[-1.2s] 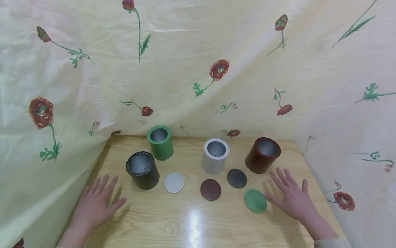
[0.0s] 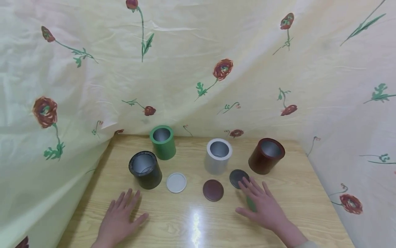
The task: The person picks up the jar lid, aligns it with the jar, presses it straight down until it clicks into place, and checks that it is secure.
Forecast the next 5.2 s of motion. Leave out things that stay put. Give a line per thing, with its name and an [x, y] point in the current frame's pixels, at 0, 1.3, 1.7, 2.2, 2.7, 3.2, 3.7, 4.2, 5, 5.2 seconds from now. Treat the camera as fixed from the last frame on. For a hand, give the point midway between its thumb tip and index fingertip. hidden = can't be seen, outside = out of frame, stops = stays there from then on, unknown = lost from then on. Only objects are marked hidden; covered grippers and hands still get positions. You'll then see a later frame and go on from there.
right hand: [243, 196] [199, 187] [192, 182] [189, 181] [188, 182] [191, 186] [191, 186] [191, 189] [192, 188] [193, 185]

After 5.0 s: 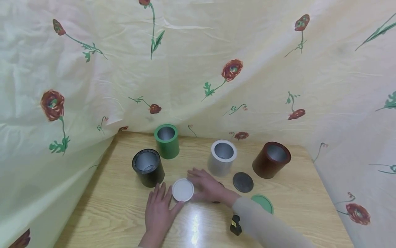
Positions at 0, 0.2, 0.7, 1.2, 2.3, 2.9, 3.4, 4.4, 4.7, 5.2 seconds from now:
white round lid: [183, 189] [183, 187] [184, 180] [189, 168] [212, 150] [226, 146] [226, 145] [225, 150] stops
left hand: [183, 195] [184, 193] [185, 185] [189, 173] [211, 153] [225, 147] [225, 146] [226, 151] stops
right hand: [195, 189] [197, 186] [198, 179] [203, 168] [227, 152] [240, 149] [240, 148] [239, 152] stops

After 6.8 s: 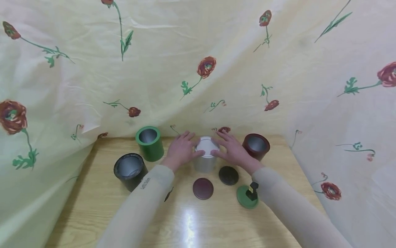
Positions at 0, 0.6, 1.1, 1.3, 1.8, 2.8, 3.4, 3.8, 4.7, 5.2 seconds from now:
dark red round lid: [203, 188] [203, 188] [203, 188] [203, 188] [203, 188] [202, 188] [202, 190] [203, 189] [203, 177] [204, 171]
left hand: [209, 146] [202, 150] [196, 165] [196, 172] [196, 183] [202, 188] [203, 190] [204, 189] [203, 177] [203, 170]
right hand: [219, 146] [228, 152] [228, 168] [227, 175] [223, 185] [216, 188] [215, 191] [215, 190] [216, 179] [218, 172]

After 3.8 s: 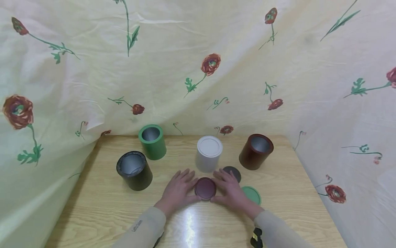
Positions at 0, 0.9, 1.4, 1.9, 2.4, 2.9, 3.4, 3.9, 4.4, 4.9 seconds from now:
dark red round lid: [205, 189] [205, 176] [207, 170] [210, 161] [224, 154] [238, 149] [251, 147] [258, 144] stops
left hand: [206, 188] [205, 177] [206, 170] [210, 162] [224, 154] [237, 149] [251, 147] [260, 144] stops
right hand: [217, 189] [218, 178] [221, 171] [225, 163] [239, 156] [252, 152] [265, 150] [272, 146] stops

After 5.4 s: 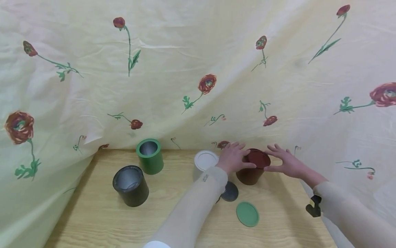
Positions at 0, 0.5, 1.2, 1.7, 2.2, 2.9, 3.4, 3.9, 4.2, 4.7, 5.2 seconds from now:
left hand: [260, 158] [260, 158] [259, 158] [258, 159] [258, 158] [258, 157] [258, 157] [257, 158] [258, 157] [252, 156] [243, 165]
right hand: [271, 160] [270, 161] [269, 160] [268, 160] [267, 159] [266, 158] [265, 158] [265, 159] [268, 157] [268, 160] [265, 168]

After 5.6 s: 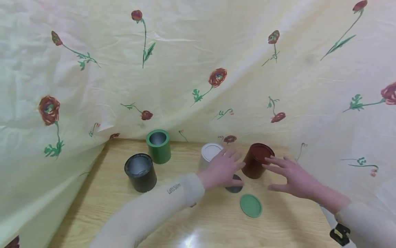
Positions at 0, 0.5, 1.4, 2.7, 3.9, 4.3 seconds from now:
left hand: [251, 174] [252, 189] [249, 203] [249, 207] stops
right hand: [272, 177] [269, 192] [266, 202] [263, 205] stops

